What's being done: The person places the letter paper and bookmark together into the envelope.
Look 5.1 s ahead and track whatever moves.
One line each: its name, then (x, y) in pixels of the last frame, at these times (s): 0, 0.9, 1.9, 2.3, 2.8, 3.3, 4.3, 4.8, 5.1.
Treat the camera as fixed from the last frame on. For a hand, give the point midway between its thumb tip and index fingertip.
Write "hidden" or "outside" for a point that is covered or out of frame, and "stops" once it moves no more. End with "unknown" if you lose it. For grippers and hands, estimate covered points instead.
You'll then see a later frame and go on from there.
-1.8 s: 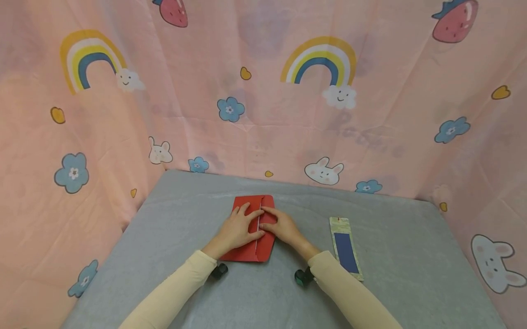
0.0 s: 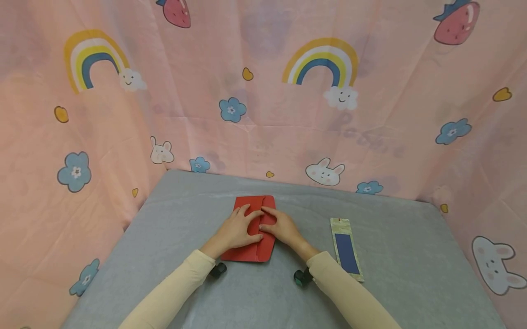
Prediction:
right hand: (268, 215) (272, 214) (304, 215) (324, 217) (345, 223) (347, 230) (346, 234) (349, 232) (351, 229)

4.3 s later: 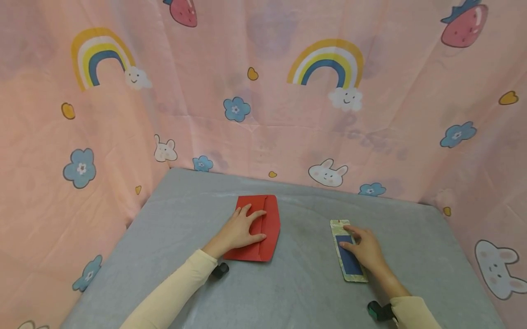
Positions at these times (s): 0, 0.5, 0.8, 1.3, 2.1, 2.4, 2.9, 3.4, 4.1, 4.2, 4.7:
blue bookmark in pale green packaging: (348, 251) (348, 251) (348, 250) (346, 249) (336, 239) (330, 238) (322, 236) (312, 235) (302, 233) (299, 233) (291, 228)
right hand: (349, 235) (351, 233) (353, 231) (350, 228) (343, 219) (338, 219) (330, 217) (319, 216) (308, 215) (306, 215) (299, 212)

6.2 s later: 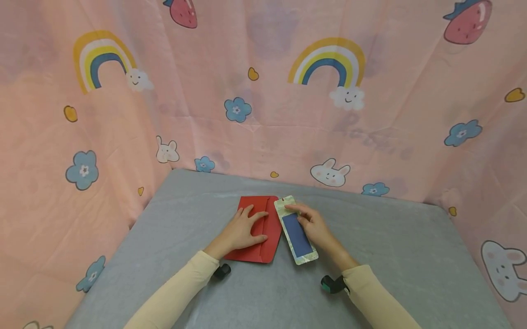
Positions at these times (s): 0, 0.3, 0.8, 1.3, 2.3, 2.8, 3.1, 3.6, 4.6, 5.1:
blue bookmark in pale green packaging: (296, 230) (295, 229) (286, 228) (283, 228) (281, 229) (278, 229) (276, 229) (273, 229) stops
right hand: (299, 211) (299, 211) (298, 211) (296, 212) (293, 213) (291, 214) (289, 215) (284, 214) (282, 215) (288, 209)

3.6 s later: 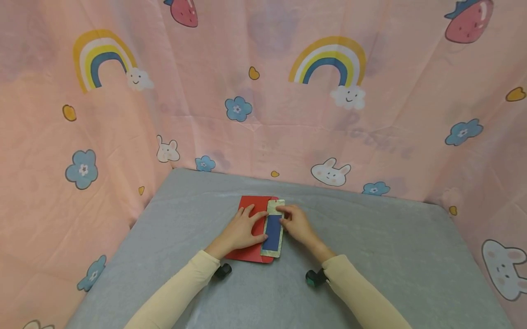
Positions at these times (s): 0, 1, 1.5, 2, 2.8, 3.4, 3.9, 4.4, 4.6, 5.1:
right hand: (285, 214) (283, 214) (288, 208) (289, 203) (288, 205) (290, 209) (288, 215) stops

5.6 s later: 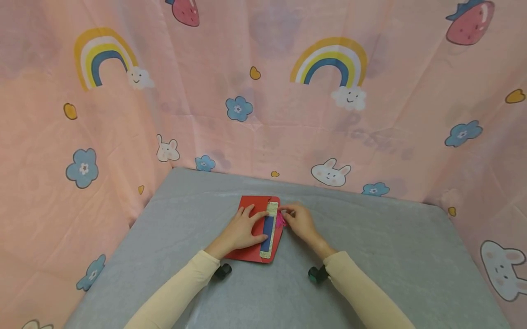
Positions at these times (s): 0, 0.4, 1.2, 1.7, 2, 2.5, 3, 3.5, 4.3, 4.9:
right hand: (288, 210) (288, 205) (285, 213) (283, 215) (283, 213) (282, 216) (281, 217) (278, 217) stops

